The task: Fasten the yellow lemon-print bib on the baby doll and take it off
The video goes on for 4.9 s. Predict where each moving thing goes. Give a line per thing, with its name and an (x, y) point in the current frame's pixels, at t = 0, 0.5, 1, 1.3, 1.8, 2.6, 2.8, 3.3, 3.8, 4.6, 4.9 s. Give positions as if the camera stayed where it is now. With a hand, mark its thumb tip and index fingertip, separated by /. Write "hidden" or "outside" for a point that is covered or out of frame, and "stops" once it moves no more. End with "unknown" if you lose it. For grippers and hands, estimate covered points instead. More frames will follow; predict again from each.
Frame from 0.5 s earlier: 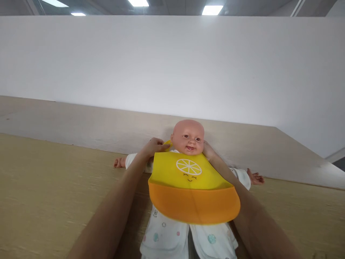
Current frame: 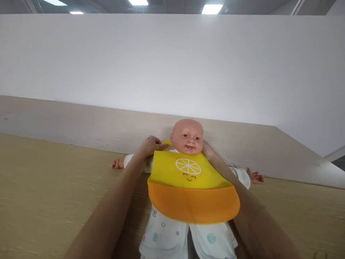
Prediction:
yellow lemon-print bib: (190, 181) (189, 181) (191, 180) (191, 181) (190, 182) (187, 183) (185, 182) (184, 181) (182, 179) (182, 175) (181, 174)
baby doll in white pajamas: (189, 201) (189, 202) (190, 201) (190, 201) (189, 203) (185, 204) (183, 203) (181, 201) (180, 200) (179, 199) (179, 196)
left hand: (170, 147)/(158, 150) (168, 139)/(163, 146) (169, 135)/(169, 139) (168, 135)/(170, 137) (168, 136)/(167, 142) (169, 140)/(175, 140) (168, 141)/(173, 140) (166, 142)/(170, 141) (166, 144)/(169, 144) (166, 143)/(169, 146) (166, 144)/(166, 144)
right hand: (191, 138)/(187, 140) (192, 140)/(188, 141) (192, 140)/(192, 142) (191, 141)/(192, 142) (192, 139)/(189, 141) (198, 143)/(191, 138) (196, 142)/(189, 139) (191, 145)/(187, 141) (191, 147)/(187, 145) (192, 148)/(188, 146) (196, 150)/(192, 147)

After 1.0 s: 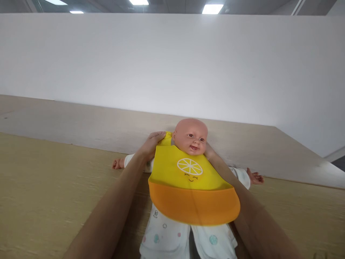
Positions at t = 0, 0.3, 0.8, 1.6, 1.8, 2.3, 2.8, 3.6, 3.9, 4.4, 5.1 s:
yellow lemon-print bib: (191, 181) (191, 181) (191, 182) (187, 183) (185, 182) (184, 181) (182, 179) (182, 175) (181, 174) (180, 172) (180, 167)
baby doll in white pajamas: (190, 201) (190, 201) (190, 203) (185, 204) (183, 203) (181, 202) (180, 201) (179, 199) stops
left hand: (169, 135)/(170, 139) (169, 135)/(170, 137) (168, 136)/(167, 142) (170, 140)/(175, 140) (168, 141)/(173, 140) (166, 142)/(170, 141) (166, 144)/(169, 144) (166, 143)/(169, 146) (166, 144)/(166, 144) (162, 154)/(161, 145) (157, 154)/(159, 153)
right hand: (192, 140)/(192, 142) (191, 141)/(192, 142) (193, 139)/(189, 141) (198, 143)/(191, 138) (196, 143)/(190, 139) (191, 145)/(187, 141) (191, 147)/(187, 145) (192, 148)/(188, 146) (196, 150)/(192, 147) (207, 166)/(203, 157) (206, 160)/(201, 157)

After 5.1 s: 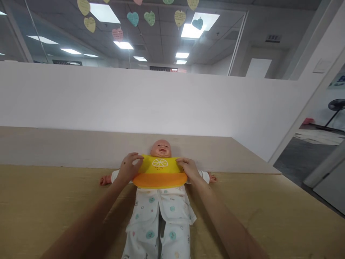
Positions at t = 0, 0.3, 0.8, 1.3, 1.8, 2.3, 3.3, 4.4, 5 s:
left hand: (142, 162)/(144, 161) (151, 191)/(154, 182) (151, 189)/(153, 180) (139, 167)/(139, 161) (147, 159)/(146, 159) (148, 154)/(146, 157) (139, 150)/(143, 153) (132, 174)/(131, 173) (132, 176)/(134, 174)
right hand: (178, 163)/(175, 162) (179, 164)/(177, 163) (174, 189)/(172, 176) (175, 186)/(173, 175) (175, 187)/(172, 175) (179, 181)/(177, 171) (179, 187)/(178, 171) (197, 174)/(194, 171) (190, 178)/(188, 174)

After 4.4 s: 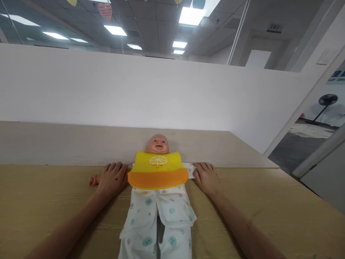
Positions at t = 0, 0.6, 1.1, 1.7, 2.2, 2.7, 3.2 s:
left hand: (127, 172)/(126, 171) (127, 175)/(129, 172) (122, 171)/(124, 171) (118, 169)/(120, 170) (118, 170)/(119, 170) (118, 184)/(123, 178) (132, 237)/(136, 209)
right hand: (196, 171)/(193, 167) (189, 175)/(187, 171) (196, 171)/(193, 168) (198, 168)/(196, 169) (198, 168)/(197, 169) (196, 194)/(190, 183) (192, 227)/(185, 201)

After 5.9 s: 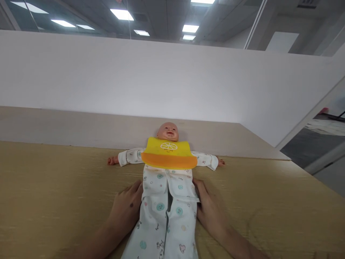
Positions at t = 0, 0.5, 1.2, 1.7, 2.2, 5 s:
left hand: (145, 196)/(147, 193) (144, 196)/(147, 191) (142, 194)/(142, 191) (143, 196)/(144, 189) (137, 194)/(140, 190) unknown

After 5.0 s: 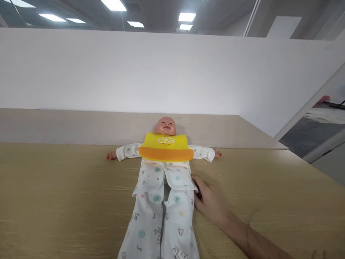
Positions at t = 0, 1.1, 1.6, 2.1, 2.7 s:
right hand: (195, 191)/(188, 181) (194, 193)/(187, 181) (195, 193)/(187, 181) (202, 193)/(189, 184) (189, 133)/(188, 133)

